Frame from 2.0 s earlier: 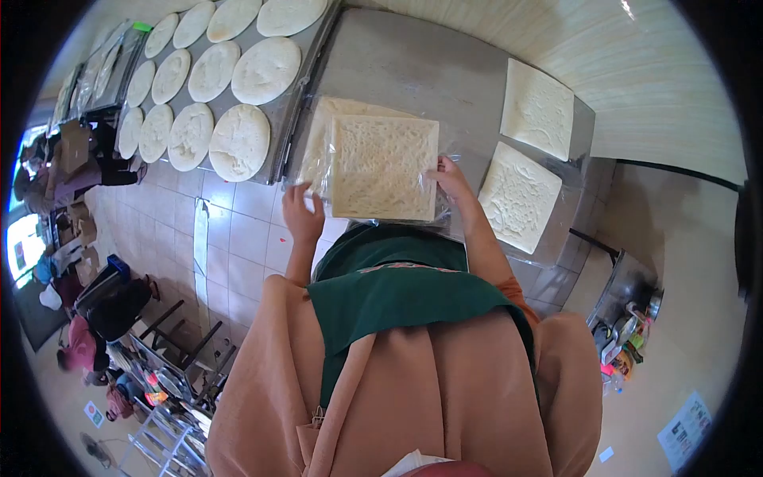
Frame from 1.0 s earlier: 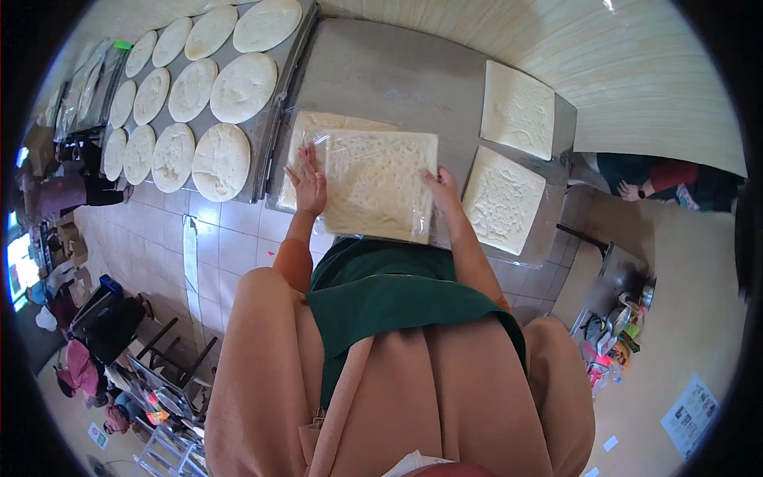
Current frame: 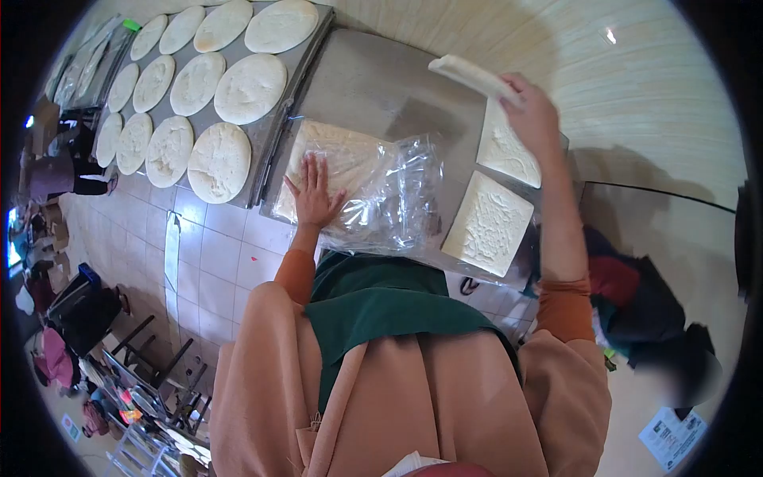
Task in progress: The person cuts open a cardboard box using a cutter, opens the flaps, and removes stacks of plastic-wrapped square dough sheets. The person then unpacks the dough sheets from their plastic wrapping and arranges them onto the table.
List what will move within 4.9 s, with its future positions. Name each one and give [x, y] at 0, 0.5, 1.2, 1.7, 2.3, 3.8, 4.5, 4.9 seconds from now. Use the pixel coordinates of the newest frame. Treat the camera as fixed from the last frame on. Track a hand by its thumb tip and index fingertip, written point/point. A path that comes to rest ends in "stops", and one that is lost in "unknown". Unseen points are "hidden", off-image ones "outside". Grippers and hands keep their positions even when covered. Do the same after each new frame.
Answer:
square dough sheet: [475, 80] [440, 109] stops
square dough sheet: [337, 175] [337, 175] [339, 181] [334, 145] [370, 197] [368, 204] stops
clear plastic wrapper: [379, 191] [358, 192] [376, 196] [408, 202] [436, 200] stops
clear plastic wrapper: [335, 175] [335, 175] [339, 181] [334, 149] [368, 196] [370, 204] stops
left hand: [346, 189]/[323, 158] [345, 189]/[326, 157] [302, 161]/[290, 165] [328, 222]/[319, 218] [331, 231]/[308, 205] [371, 198]/[368, 167] [390, 226]/[387, 219] [383, 224]/[383, 218]
right hand: [501, 100]/[502, 79] [362, 192]/[359, 169] [364, 228]/[375, 186] [374, 214]/[382, 181] [419, 185]/[410, 185] [454, 168]/[454, 159] [421, 213]/[424, 214] [424, 211]/[427, 212]

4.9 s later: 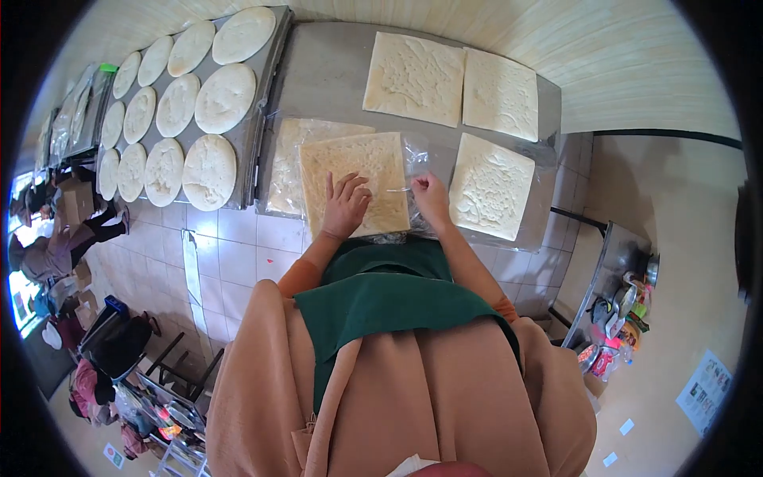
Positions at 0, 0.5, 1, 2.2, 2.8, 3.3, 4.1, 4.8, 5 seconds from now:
square dough sheet: [354, 185] [353, 186] [352, 187] [359, 184] [371, 181] [376, 186] [367, 164] stops
clear plastic wrapper: [358, 185] [357, 186] [356, 187] [359, 184] [365, 182] [362, 183] [359, 166] stops
left hand: [370, 200]/[367, 194] [379, 203]/[375, 197] [364, 197]/[363, 190] [298, 166]/[295, 171] [307, 168]/[299, 175] [316, 149]/[305, 152] [307, 166]/[298, 172] [304, 166]/[297, 170] [310, 160]/[301, 149]
right hand: [412, 181]/[416, 182] [412, 186]/[402, 196] [418, 202]/[415, 203] [398, 175]/[398, 169] [412, 181]/[409, 176] [411, 192]/[411, 188] [409, 208]/[419, 191] [412, 192]/[431, 183] [406, 175]/[419, 165]

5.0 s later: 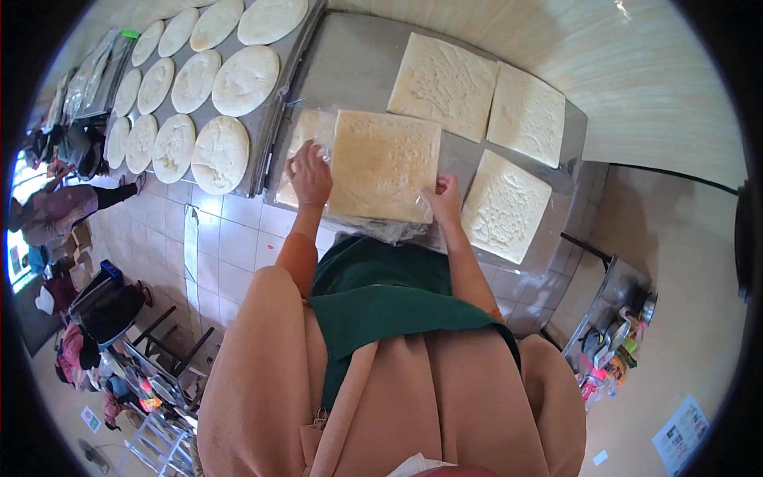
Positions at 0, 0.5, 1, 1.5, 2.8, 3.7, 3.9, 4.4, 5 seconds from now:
square dough sheet: [384, 166] [393, 169] [454, 178] [466, 103] [453, 105] stops
square dough sheet: [311, 137] [311, 137] [311, 137] [311, 137] [369, 176] stops
clear plastic wrapper: [305, 137] [305, 137] [305, 137] [305, 137] [367, 176] [369, 180] stops
left hand: [327, 157]/[319, 145] [339, 153]/[329, 126] [342, 156]/[328, 128] [336, 164]/[314, 153] [306, 172]/[284, 159] [378, 163]/[374, 136] [378, 167]/[374, 139] unknown
right hand: [423, 186]/[437, 176] [428, 182]/[434, 178] [489, 182]/[497, 174] [464, 156]/[466, 133] [439, 180]/[435, 141] [416, 151]/[421, 153] [418, 134]/[418, 134] [430, 202]/[421, 204] [434, 195]/[433, 190]

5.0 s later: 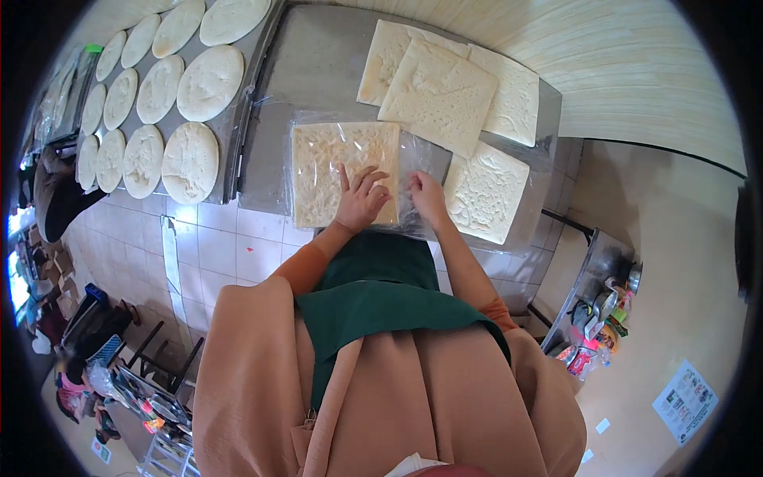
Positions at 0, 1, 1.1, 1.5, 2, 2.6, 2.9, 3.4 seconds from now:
square dough sheet: [346, 174] [357, 174] [354, 176] [364, 174] [370, 176] [432, 155] [505, 113] [421, 86]
left hand: [388, 198]/[383, 195] [297, 162]/[298, 171] [296, 153]/[294, 162] [306, 167]/[301, 175] [305, 178]/[297, 182] [299, 164]/[285, 166] [304, 164]/[279, 164] [311, 183]/[299, 171]
right hand: [411, 183]/[410, 178] [393, 163]/[395, 153] [392, 164]/[394, 154] [399, 170]/[403, 158] [407, 167]/[411, 161] [470, 134]/[472, 132] [544, 94]/[545, 88] [380, 151]/[387, 101]

